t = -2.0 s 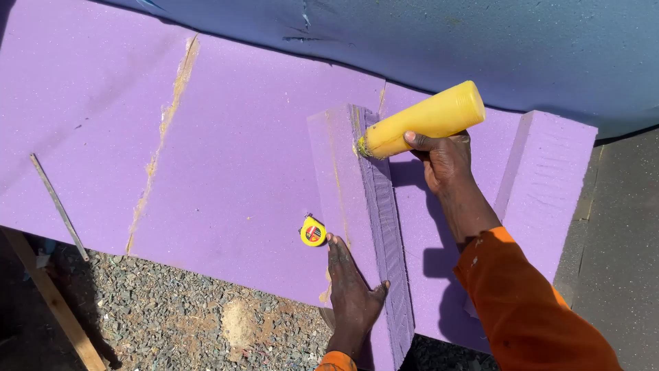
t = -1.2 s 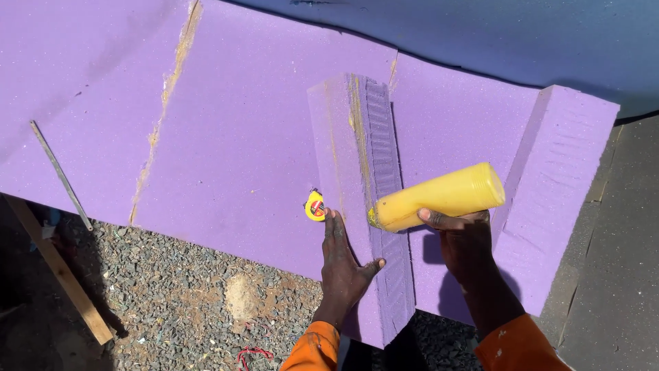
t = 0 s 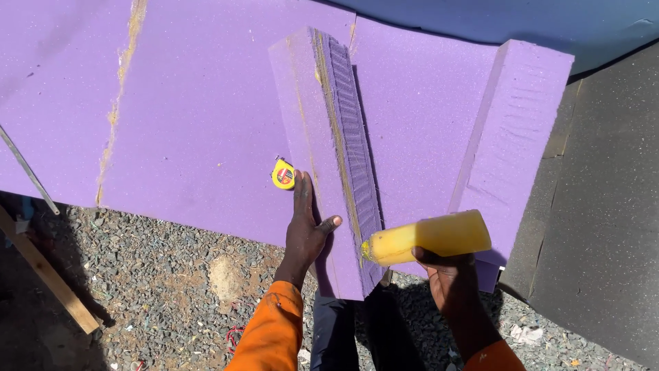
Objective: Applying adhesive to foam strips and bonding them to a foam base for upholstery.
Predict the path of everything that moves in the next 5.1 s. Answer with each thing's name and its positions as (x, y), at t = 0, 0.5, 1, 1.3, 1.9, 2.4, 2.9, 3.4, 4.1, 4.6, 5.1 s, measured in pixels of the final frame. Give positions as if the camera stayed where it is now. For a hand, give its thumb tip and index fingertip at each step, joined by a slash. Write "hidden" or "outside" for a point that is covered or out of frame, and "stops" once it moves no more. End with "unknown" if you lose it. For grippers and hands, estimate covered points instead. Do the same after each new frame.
yellow glue bottle: (427, 238) (436, 267) (437, 286) (433, 271) (434, 272) (428, 260) (399, 153) (399, 227) (373, 18) outside (361, 19)
purple foam strip: (328, 165) (329, 163) (331, 164) (327, 162) (327, 168) (313, 164) (311, 170) stops
left hand: (342, 217)/(304, 173) (342, 215)/(305, 174) (328, 220)/(297, 208) (322, 218)/(297, 207) (320, 220)/(298, 213) (298, 225)/(293, 229) (289, 231)/(280, 214) (285, 231)/(281, 213) (293, 231)/(282, 214) stops
right hand: (417, 254)/(439, 220) (424, 278)/(443, 256) (423, 297)/(444, 271) (424, 275)/(441, 261) (425, 276)/(443, 264) (419, 265)/(441, 251) (381, 162)/(407, 144) (386, 244)/(408, 212) (353, 31)/(382, 16) (299, 20)/outside (343, 43)/(360, 20)

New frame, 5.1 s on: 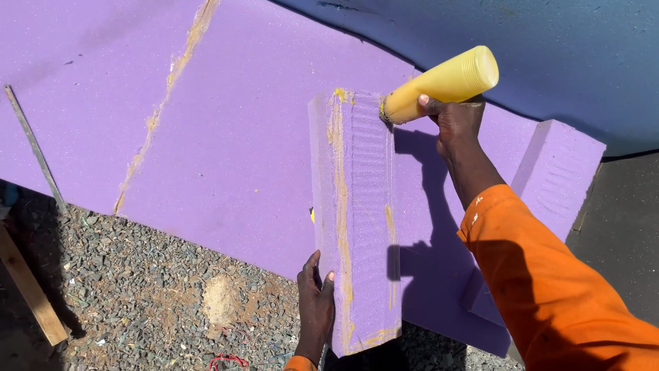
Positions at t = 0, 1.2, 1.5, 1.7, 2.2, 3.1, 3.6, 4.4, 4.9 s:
yellow glue bottle: (441, 85) (447, 249) (447, 265) (447, 318) (449, 302) (443, 81) (423, 225) (576, 300) (637, 334)
purple foam strip: (356, 218) (359, 218) (364, 220) (363, 218) (364, 217) (366, 222) (361, 224) (370, 220) (370, 220)
purple foam strip: (546, 196) (546, 196) (546, 196) (546, 196) (546, 196) (546, 196) (546, 196) (546, 196) (538, 229)
left hand: (330, 272)/(317, 253) (339, 275)/(322, 254) (345, 278)/(325, 258) (341, 276)/(322, 258) (347, 277)/(333, 265) (354, 274)/(338, 261) (348, 277)/(328, 261) (335, 301)/(317, 283) (484, 307)/(444, 296)
right hand: (418, 102)/(438, 84) (433, 261)/(455, 237) (429, 275)/(452, 251) (421, 322)/(442, 294) (439, 308)/(457, 299) (427, 87)/(455, 80) (415, 240)/(422, 218) (595, 301)/(557, 288) outside/(617, 316)

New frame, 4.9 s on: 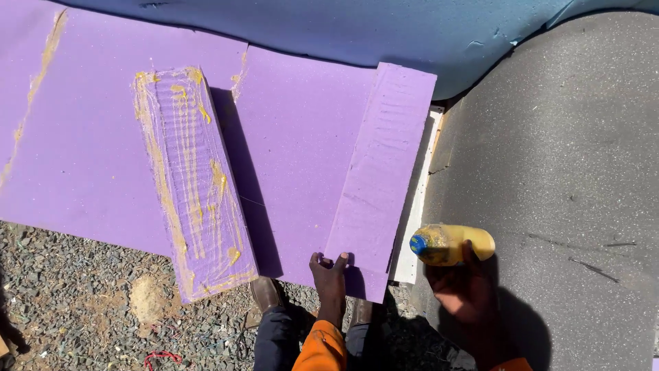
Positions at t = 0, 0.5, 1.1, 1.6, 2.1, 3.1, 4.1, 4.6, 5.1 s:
yellow glue bottle: (453, 244) (441, 259) (422, 226) (422, 226) (408, 231) (419, 256) (421, 255) (418, 210) (415, 169)
purple foam strip: (381, 167) (379, 176) (361, 193) (358, 196) (360, 193) (349, 185) (342, 189) (325, 241) (311, 236)
left hand: (344, 253)/(319, 253) (334, 255)/(303, 246) (303, 276)/(299, 234) (308, 279)/(301, 224) (304, 268)/(309, 227) (267, 250)/(299, 222) (276, 254)/(296, 254) (240, 301)/(253, 304) (233, 296)/(228, 323)
right hand: (466, 244)/(443, 232) (455, 265)/(441, 246) (404, 243)/(430, 212) (404, 241)/(430, 214) (389, 250)/(421, 217) (394, 277)/(429, 247) (398, 272)/(437, 247) (402, 220)/(423, 205) (397, 176)/(423, 161)

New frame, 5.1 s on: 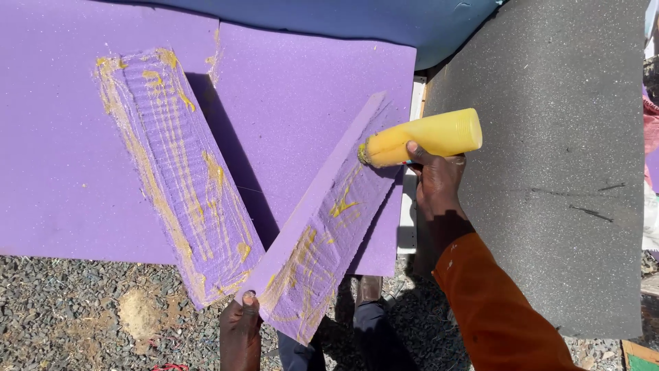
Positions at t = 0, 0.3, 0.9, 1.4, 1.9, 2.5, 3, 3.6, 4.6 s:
yellow glue bottle: (422, 138) (432, 118) (421, 140) (457, 129) (461, 132) (444, 164) (444, 126) (411, 141) (411, 134)
purple foam strip: (327, 218) (329, 226) (331, 229) (337, 227) (331, 222) (326, 217) (319, 206) stops
left hand: (248, 294)/(247, 322) (253, 307)/(261, 295) (263, 308)/(265, 292) (261, 312)/(268, 301) (247, 302)/(254, 319) (232, 288)/(238, 320) (212, 259)/(236, 252) (215, 263)/(231, 242) (236, 271)/(243, 248)
right hand: (406, 146)/(428, 129) (415, 127)/(436, 110) (411, 147)/(430, 131) (442, 137)/(468, 126) (449, 137)/(475, 131) (435, 168)/(451, 157) (429, 132)/(448, 121) (400, 150)/(419, 132) (398, 142)/(413, 129)

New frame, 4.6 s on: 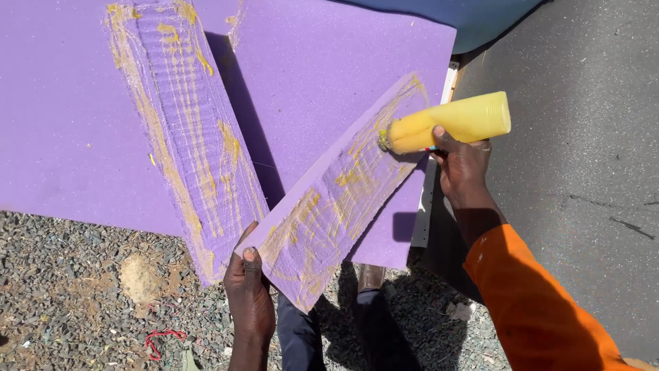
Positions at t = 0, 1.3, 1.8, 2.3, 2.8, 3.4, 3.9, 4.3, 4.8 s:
yellow glue bottle: (447, 123) (404, 146) (391, 253) (363, 257) (409, 189) (287, 105) (285, 128) (268, 129) (235, 131)
purple foam strip: (338, 194) (342, 197) (342, 189) (343, 187) (180, 183) (114, 169) (58, 156) (295, 141) (346, 137)
left hand: (249, 253)/(255, 227) (274, 263)/(275, 225) (240, 248)/(262, 221) (257, 247)/(266, 262) (30, 304)/(83, 257) unknown
right hand: (433, 130)/(449, 118) (388, 154)/(418, 128) (383, 271)/(408, 236) (362, 275)/(392, 222) (410, 194)/(410, 171) (316, 101)/(311, 106) (321, 138)/(323, 136) (342, 182)/(316, 186) (381, 190)/(362, 227)

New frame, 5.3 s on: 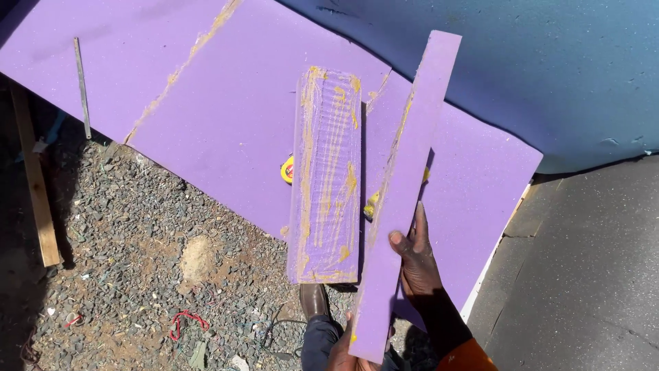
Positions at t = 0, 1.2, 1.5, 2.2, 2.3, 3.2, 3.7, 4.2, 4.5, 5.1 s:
purple foam strip: (327, 175) (294, 171) (287, 167) (307, 169) (294, 171) (341, 170) (322, 172) (335, 175) (337, 174) (318, 171)
purple foam strip: (405, 196) (362, 140) (349, 176) (364, 168) (342, 177) (499, 166) (362, 177) (394, 195) (435, 164) (368, 187)
left hand: (345, 320)/(382, 317) (307, 264)/(295, 257) (314, 262)/(298, 257) (328, 267)/(305, 257) (328, 265)/(305, 256) (323, 261)/(313, 247) (319, 265)/(311, 254) (314, 269)/(309, 258) (314, 264)/(311, 257) (320, 270)/(312, 259)
right hand: (393, 236)/(421, 204) (322, 199)/(363, 169) (337, 205)/(367, 180) (351, 206)/(380, 178) (330, 214)/(357, 183) (459, 200)/(513, 187) (324, 216)/(372, 188) (413, 209)/(426, 186) (405, 176)/(472, 143) (356, 219)/(384, 189)

